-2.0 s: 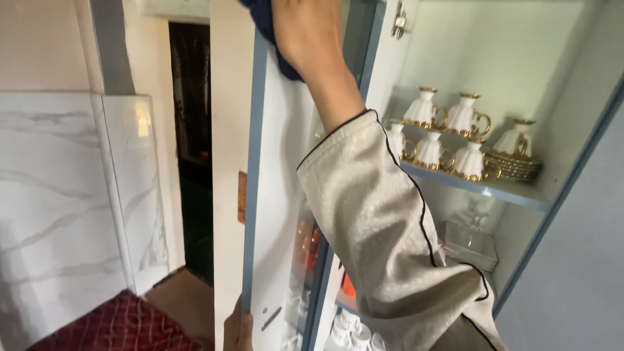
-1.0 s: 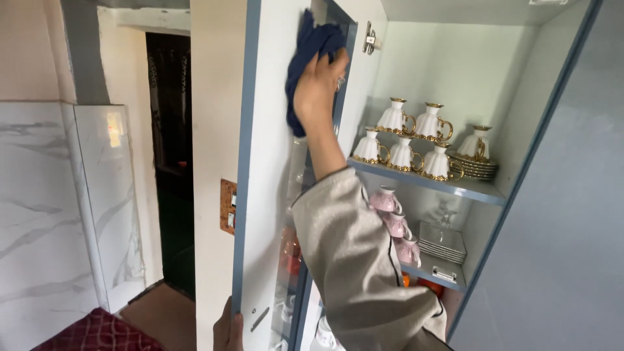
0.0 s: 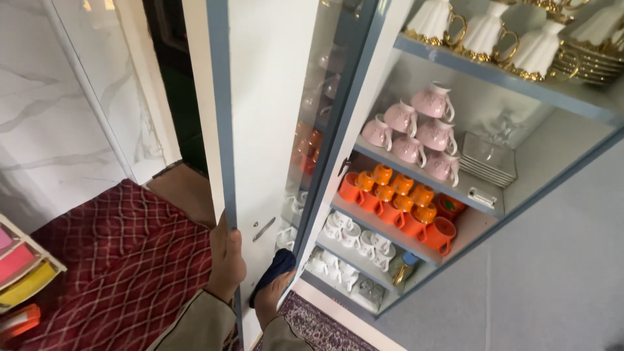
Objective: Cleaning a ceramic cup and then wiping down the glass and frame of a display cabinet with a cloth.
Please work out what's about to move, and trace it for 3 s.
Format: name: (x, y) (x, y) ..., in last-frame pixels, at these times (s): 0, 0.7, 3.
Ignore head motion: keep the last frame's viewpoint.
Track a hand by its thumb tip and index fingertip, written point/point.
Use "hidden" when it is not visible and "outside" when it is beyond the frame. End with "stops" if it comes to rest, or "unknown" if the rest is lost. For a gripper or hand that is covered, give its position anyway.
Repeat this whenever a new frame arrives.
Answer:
dark blue cloth: (274, 273) (502, 318) outside
grey cabinet door with glass panel: (288, 146) (417, 203) (433, 187)
left hand: (234, 232)/(245, 203) (391, 298)/(395, 313) (455, 289)/(456, 301)
right hand: (276, 287)/(286, 274) (484, 296)/(475, 281) outside

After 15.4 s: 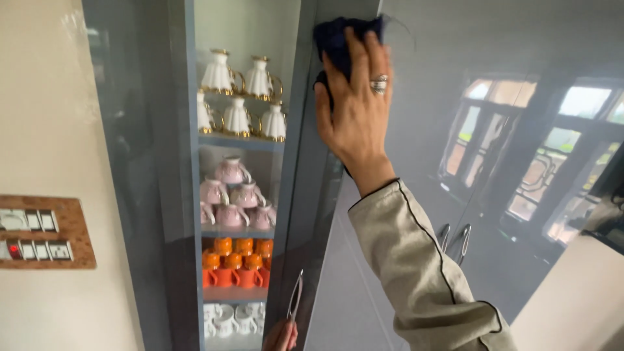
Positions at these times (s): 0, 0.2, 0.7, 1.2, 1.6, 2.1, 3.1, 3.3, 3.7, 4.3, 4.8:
dark blue cloth: (343, 41) (321, 153) (312, 181) (324, 263) (342, 212) (324, 320) (341, 243) (331, 304) (340, 254) outside outside
grey cabinet door with glass panel: hidden (256, 188) (253, 208) (257, 221) (253, 234) (256, 244) (256, 252) (260, 250) (261, 246) (243, 255) (126, 309)
right hand: (318, 95)/(324, 65) (306, 190)/(306, 175) (305, 210)/(303, 200) (308, 280)/(309, 267) (323, 232)/(334, 213) (312, 328)/(327, 308) (327, 256)/(345, 240) (319, 309)/(335, 293) (329, 254)/(345, 234) outside outside

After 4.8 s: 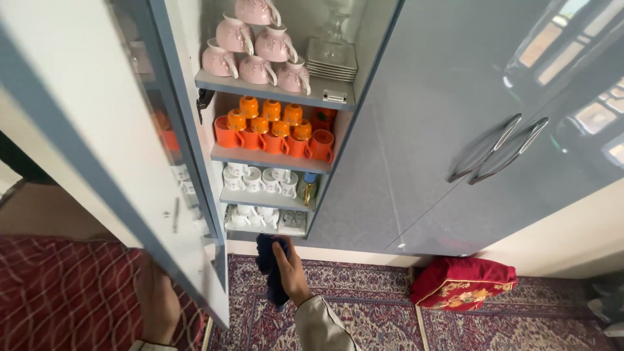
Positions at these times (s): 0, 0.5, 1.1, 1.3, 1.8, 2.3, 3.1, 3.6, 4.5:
dark blue cloth: (270, 263) (275, 290) (240, 295) (236, 296) (250, 306) (257, 306) (244, 301) (240, 299) (236, 300)
grey cabinet door with glass panel: (141, 156) (114, 191) stops
left hand: (165, 259)/(165, 237) (85, 265)/(92, 251) (206, 293)/(199, 284) (226, 286)/(227, 273) (246, 304)/(247, 291) (254, 302)/(259, 295) (241, 296)/(245, 290) (237, 295)/(240, 289) (233, 295)/(236, 290)
right hand: (276, 245)/(270, 239) (271, 262)/(266, 263) (241, 273)/(242, 265) (252, 253)/(244, 253) (321, 159)/(320, 142) (320, 158)/(316, 143) (300, 137)/(319, 120) (299, 138)/(319, 125) (292, 120)/(303, 114)

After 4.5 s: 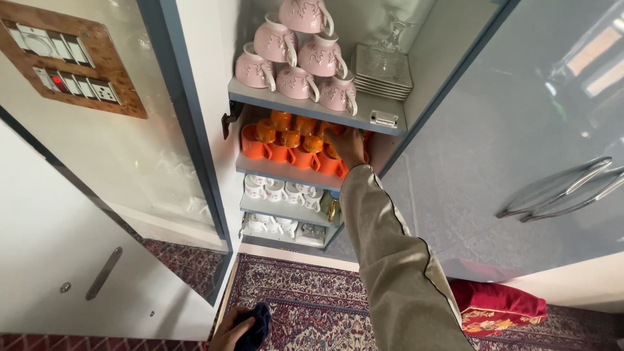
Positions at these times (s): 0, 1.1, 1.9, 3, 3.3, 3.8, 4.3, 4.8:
dark blue cloth: (253, 326) (252, 313) (216, 195) (157, 264) (164, 265) (153, 272) (146, 289) (138, 284)
grey cabinet door with glass panel: (122, 200) (122, 200) (122, 200) (80, 170) (87, 168) (89, 171) (92, 175) (107, 170)
left hand: (251, 321)/(253, 313) (250, 299)/(251, 289) (91, 350)/outside (107, 290)/(81, 277) (111, 289)/(86, 278) (107, 293)/(76, 279) (96, 297)/(78, 281) (119, 285)/(80, 271)
right hand: (327, 133)/(339, 125) (289, 275)/(284, 267) (216, 208)/(230, 172) (150, 259)/(142, 220) (154, 259)/(144, 221) (148, 273)/(153, 244) (131, 296)/(138, 275) (128, 298)/(129, 277)

